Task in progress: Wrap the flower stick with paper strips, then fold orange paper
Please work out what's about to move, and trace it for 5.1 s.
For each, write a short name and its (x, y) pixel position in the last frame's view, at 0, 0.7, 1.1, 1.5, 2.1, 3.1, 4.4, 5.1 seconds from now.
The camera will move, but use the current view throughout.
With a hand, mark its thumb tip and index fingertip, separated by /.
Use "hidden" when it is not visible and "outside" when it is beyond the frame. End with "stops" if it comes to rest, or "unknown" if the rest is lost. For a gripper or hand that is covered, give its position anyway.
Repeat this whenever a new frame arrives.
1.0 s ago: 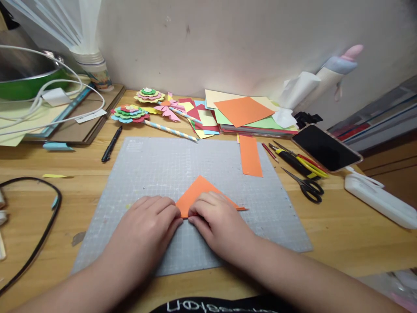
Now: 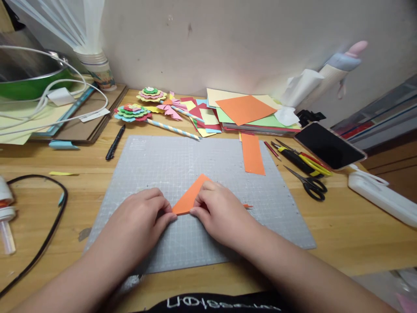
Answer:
left hand: (173, 213)/(167, 219) (172, 210)/(162, 218) (171, 207)/(164, 216) (187, 206)/(180, 211) (186, 204)/(178, 204) (188, 233)/(190, 214) (158, 233)/(164, 211) (191, 219)/(200, 211)
right hand: (194, 208)/(199, 213) (195, 208)/(201, 213) (204, 205)/(212, 209) (202, 205)/(213, 206) (203, 205)/(207, 205) (212, 231)/(194, 218) (255, 216)/(249, 216) (225, 212)/(224, 219)

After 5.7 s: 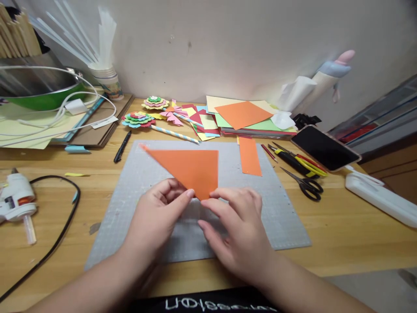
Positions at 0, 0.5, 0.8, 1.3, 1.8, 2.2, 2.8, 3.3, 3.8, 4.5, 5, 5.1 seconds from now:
pleated orange paper triangle: (194, 172) (198, 192) (201, 201) stops
left hand: (196, 192)/(193, 188) (196, 223)/(192, 228) (188, 216)/(189, 217) (193, 211)/(193, 217) (195, 211)/(191, 217) (196, 212)/(193, 218) (198, 208)/(192, 212) (196, 208)/(194, 213) (213, 208)/(207, 213) (212, 208)/(208, 213) (200, 210)/(199, 213) (189, 212)/(187, 214)
right hand: (208, 218)/(204, 207) (225, 202)/(221, 205) (222, 212)/(219, 219) (209, 213)/(210, 218) (208, 212)/(211, 217) (207, 211)/(208, 217) (205, 207)/(208, 212) (225, 210)/(225, 216) (223, 207)/(225, 213) (235, 205)/(236, 211) (218, 209)/(218, 214) (219, 209)/(218, 214)

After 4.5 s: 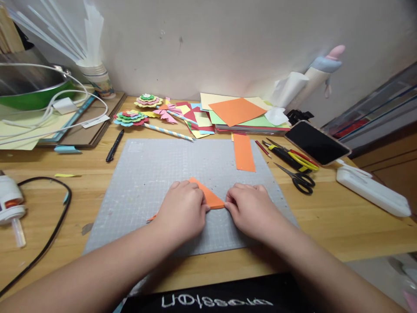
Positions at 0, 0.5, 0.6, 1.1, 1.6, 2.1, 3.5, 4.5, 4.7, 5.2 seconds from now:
left hand: (206, 206)/(202, 211) (194, 208)/(193, 210) (183, 210)/(182, 212) (178, 211)/(176, 216) (180, 212)/(179, 217) (179, 213)/(177, 219) (165, 211)/(160, 218) (187, 206)/(181, 210) (184, 206)/(179, 211) (188, 204)/(179, 209)
right hand: (230, 201)/(230, 207) (213, 206)/(212, 211) (213, 206)/(212, 210) (187, 209)/(187, 214) (188, 209)/(188, 217) (189, 210)/(189, 215) (182, 210)/(188, 214) (202, 207)/(205, 212) (207, 205)/(210, 210) (207, 202)/(211, 204)

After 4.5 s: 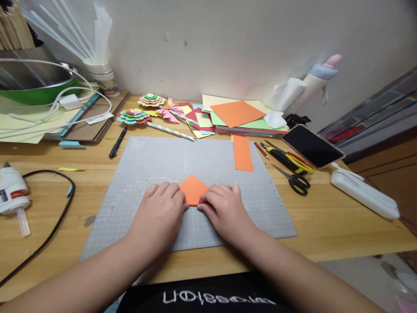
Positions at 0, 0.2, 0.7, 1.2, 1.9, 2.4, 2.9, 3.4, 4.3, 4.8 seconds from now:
pleated orange paper triangle: (193, 193) (192, 193) (191, 192) (192, 191) (191, 192) (191, 191) (190, 191) (190, 191) (188, 192) (201, 165)
left hand: (187, 202)/(181, 206) (184, 202)/(179, 206) (188, 200)/(179, 204) (188, 199)/(176, 200) (190, 199)/(175, 197) (188, 198)/(176, 198) (185, 194)/(182, 197) (191, 223)/(189, 195) (171, 205)/(173, 202) (187, 185)/(185, 190)
right hand: (202, 204)/(204, 208) (207, 202)/(209, 206) (206, 199)/(210, 201) (207, 197)/(217, 198) (202, 228)/(190, 207) (236, 213)/(223, 202) (212, 219)/(196, 204) (213, 222)/(196, 204) (207, 213)/(202, 216) (216, 197)/(216, 187)

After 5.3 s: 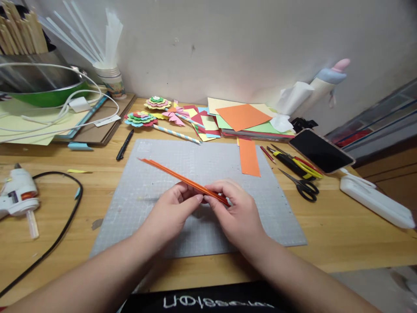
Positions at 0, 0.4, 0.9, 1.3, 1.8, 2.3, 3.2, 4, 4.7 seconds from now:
pleated orange paper triangle: (189, 182) (197, 188) (194, 187) (193, 195) (195, 198) stops
left hand: (203, 197)/(209, 192) (193, 199)/(195, 195) (186, 196)/(186, 202) (189, 204)/(186, 215) (195, 212)/(193, 218) (195, 208)/(191, 216) (201, 212)/(197, 217) stops
right hand: (211, 196)/(205, 195) (223, 193)/(216, 196) (219, 197)/(218, 196) (218, 201)/(217, 209) (205, 208)/(205, 215) (205, 206)/(204, 213) (218, 209)/(217, 216) (219, 212)/(219, 215) (208, 210)/(205, 216)

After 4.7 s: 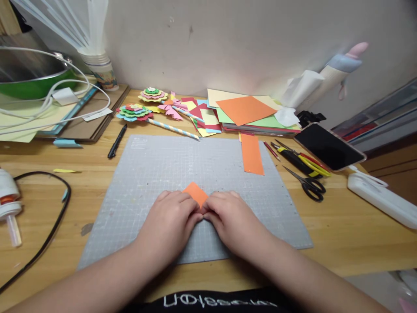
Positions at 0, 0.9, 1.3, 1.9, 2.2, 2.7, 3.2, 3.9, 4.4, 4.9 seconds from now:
left hand: (200, 213)/(197, 218) (169, 221)/(168, 225) (167, 217)/(166, 222) (174, 214)/(170, 219) (173, 214)/(170, 218) (193, 213)/(189, 216) (193, 210)/(186, 216) (193, 207)/(183, 207) stops
right hand: (208, 212)/(204, 218) (181, 217)/(181, 221) (182, 214)/(184, 220) (189, 214)/(191, 217) (212, 212)/(214, 218) (214, 213)/(216, 218) (226, 208)/(228, 214) (222, 232)/(202, 214) (211, 239)/(197, 214) (232, 229)/(221, 208)

